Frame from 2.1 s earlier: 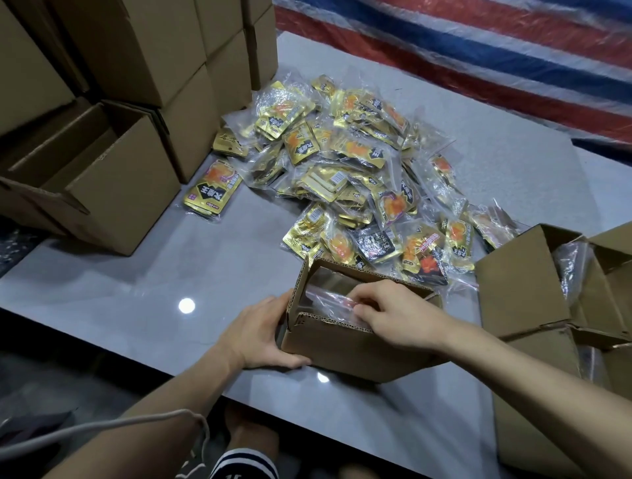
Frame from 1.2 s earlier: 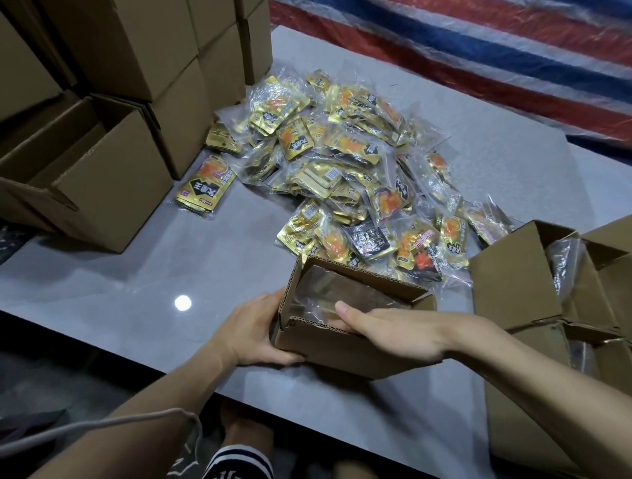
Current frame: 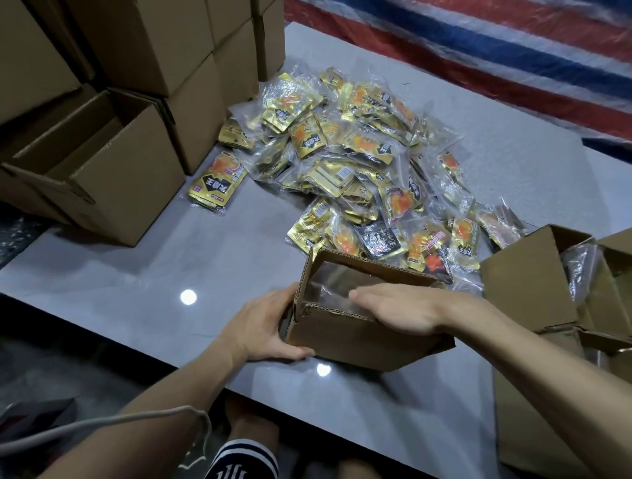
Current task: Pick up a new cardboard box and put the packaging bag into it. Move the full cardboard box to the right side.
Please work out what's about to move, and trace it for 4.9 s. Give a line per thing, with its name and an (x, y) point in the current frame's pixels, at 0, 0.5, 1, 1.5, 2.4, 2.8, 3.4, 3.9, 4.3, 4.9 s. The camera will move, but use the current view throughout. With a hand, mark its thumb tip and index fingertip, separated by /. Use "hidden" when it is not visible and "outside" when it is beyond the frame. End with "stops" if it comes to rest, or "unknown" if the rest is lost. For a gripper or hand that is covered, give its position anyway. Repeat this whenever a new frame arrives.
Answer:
open cardboard box: (367, 313) (363, 313) (362, 311) (359, 312) (354, 318) (356, 328) (445, 272) outside (608, 212) (594, 246)
clear zip bag of snack packets: (341, 289) (341, 290) (342, 291) (338, 291) (389, 306) (410, 328) (546, 269) hidden hidden hidden
left hand: (312, 351)/(313, 295) (312, 352)/(313, 294) (312, 349)/(313, 297) (313, 350)/(316, 295) (364, 338)/(322, 345) (403, 370)/(399, 407) (521, 257)/(506, 293) outside outside (631, 226)/(614, 248)
right hand: (351, 288)/(342, 295) (352, 288)/(347, 307) (348, 282)/(337, 293) (340, 287)/(335, 299) (410, 365)/(429, 372) (446, 350)/(445, 339) outside outside outside outside

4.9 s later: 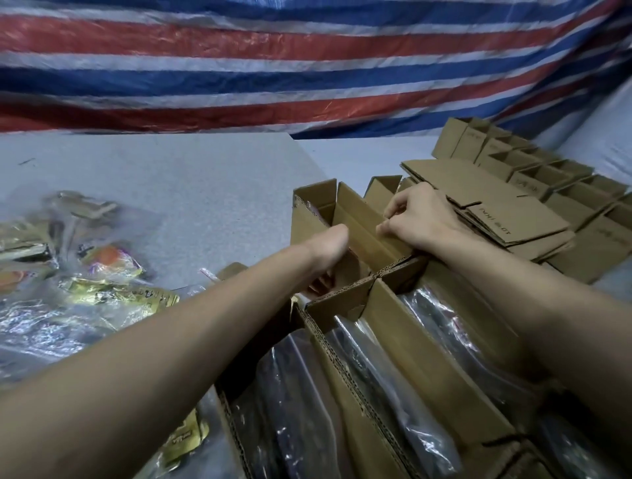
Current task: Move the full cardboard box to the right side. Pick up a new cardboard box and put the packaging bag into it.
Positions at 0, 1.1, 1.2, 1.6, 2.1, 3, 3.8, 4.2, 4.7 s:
open cardboard box: (351, 237) (338, 247) (331, 233) stops
clear zip bag of snack packets: hidden (169, 422) (160, 437) (145, 436) stops
left hand: (338, 231)/(342, 269) (186, 383)/(197, 354) (166, 400)/(182, 368) (194, 472)/(186, 463) outside/(253, 437) unknown
right hand: (377, 230)/(385, 225) (267, 215)/(257, 203) (200, 256)/(201, 242) (189, 410)/(230, 381) outside/(254, 425) unknown

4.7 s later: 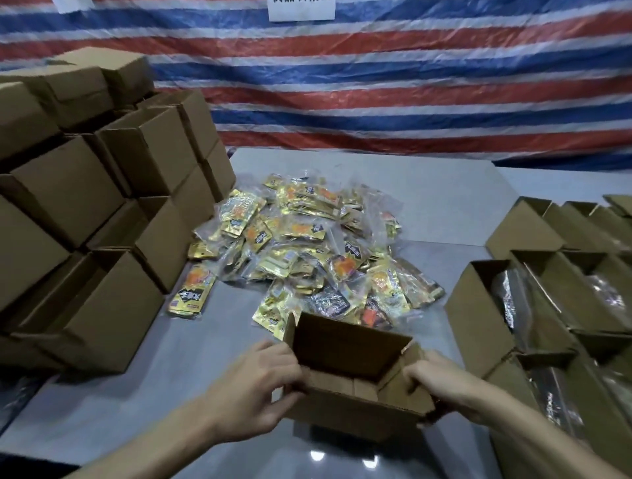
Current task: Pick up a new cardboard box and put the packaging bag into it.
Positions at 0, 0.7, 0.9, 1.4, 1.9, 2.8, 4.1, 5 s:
open cardboard box: (354, 377) (357, 423) (345, 418) (342, 426) (342, 428) (340, 421) (343, 448) (346, 441)
clear zip bag of snack packets: (365, 361) (365, 361) (365, 361) (365, 361) (366, 358) (363, 307) (350, 379) (348, 391)
left hand: (304, 398)/(302, 398) (309, 424)/(307, 432) (278, 355)/(291, 351) (327, 376)/(322, 345) (337, 344)/(336, 350) (328, 232)/(341, 245) (313, 325)/(322, 333) (300, 354)/(301, 374)
right hand: (410, 391)/(403, 383) (408, 434)/(396, 410) (387, 421)/(386, 388) (373, 414)/(391, 385) (368, 392)/(403, 375) (370, 388)/(387, 382) (399, 450)/(382, 384) (400, 400)/(397, 420)

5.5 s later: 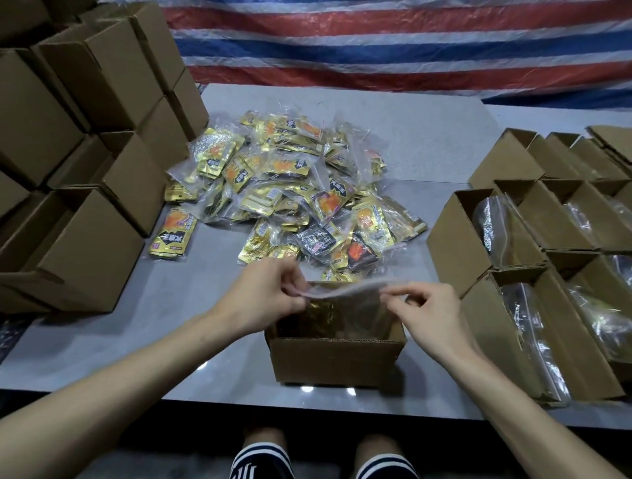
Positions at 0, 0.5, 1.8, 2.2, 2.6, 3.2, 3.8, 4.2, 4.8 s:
open cardboard box: (336, 348) (336, 348) (335, 342) (341, 339) (339, 329) (357, 338) (338, 332) (340, 337) (338, 331)
clear zip bag of snack packets: (341, 308) (356, 320) (349, 329) (351, 339) (349, 325) stops
clear zip bag of snack packets: hidden hidden (354, 285) (354, 285) (354, 285) (354, 285) (364, 264) (398, 239) (385, 268)
left hand: (304, 301)/(302, 295) (318, 326)/(327, 318) (368, 354)/(371, 346) (389, 308)/(386, 325) (377, 238)/(383, 230) (384, 252)/(387, 245) (383, 218)/(389, 222) (377, 151)/(398, 162) (326, 264)/(313, 262)
right hand: (382, 295)/(381, 297) (393, 307)/(380, 302) (375, 321)/(372, 302) (384, 324)/(382, 307) (392, 321)/(381, 295) (392, 325)/(381, 304) (391, 324)/(378, 310) (389, 323)/(382, 317) (386, 297)/(388, 307)

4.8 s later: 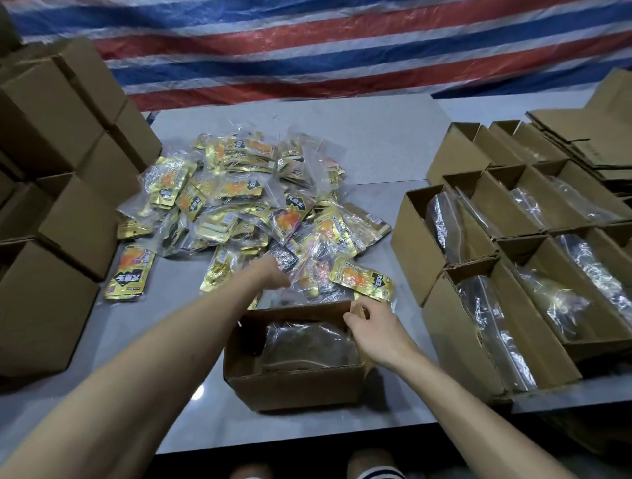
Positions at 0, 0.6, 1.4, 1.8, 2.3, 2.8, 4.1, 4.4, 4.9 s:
clear zip bag of snack packets: (351, 277) (344, 245) (337, 215) (305, 278) (301, 314) (297, 337) (305, 348) (290, 346) (314, 346)
left hand: (288, 284)/(275, 283) (338, 210)/(330, 221) (275, 114)/(267, 141) (249, 189)/(243, 210) (257, 274)/(257, 290) (245, 324)/(257, 311) (286, 377)/(290, 382) (295, 416)/(294, 406) (274, 368)/(271, 364)
right hand: (348, 311)/(351, 321) (339, 303)/(348, 318) (367, 216)/(378, 193) (340, 253)/(336, 263) (331, 311)/(325, 307) (348, 310)/(327, 315) (286, 377)/(304, 380) (311, 353)/(314, 362) (332, 313)/(321, 315)

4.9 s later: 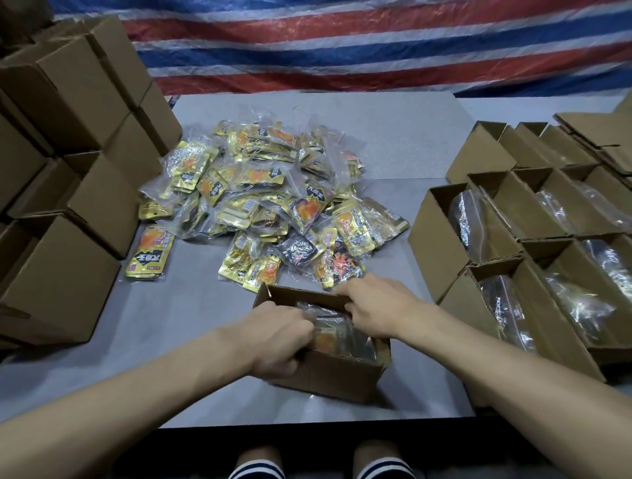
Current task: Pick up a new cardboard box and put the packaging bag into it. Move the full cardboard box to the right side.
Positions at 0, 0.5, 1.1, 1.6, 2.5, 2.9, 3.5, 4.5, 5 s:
open cardboard box: (324, 344) (356, 255) (409, 120) (435, 143) (457, 164) (455, 166) hidden (425, 157) (425, 157)
clear zip bag of snack packets: (334, 334) (367, 243) (418, 112) (440, 138) (464, 161) (461, 156) stops
open cardboard box: (49, 281) (49, 281) (49, 281) (49, 281) (49, 281) (49, 281) (49, 281) outside (261, 302)
left hand: (296, 351)/(294, 348) (319, 237)/(327, 231) (421, 110)/(384, 111) (424, 151)/(422, 148) (454, 172)/(456, 170) (420, 165)/(413, 169) (171, 192)/(172, 188) (132, 260)/(130, 257) (309, 297)/(307, 287)
right hand: (354, 303)/(342, 304) (404, 223)/(398, 227) (458, 115)/(458, 108) (475, 138)/(472, 136) (486, 152)/(484, 135) (478, 152)/(481, 135) (368, 183)/(361, 174) (292, 228)/(278, 227) (312, 259)/(301, 238)

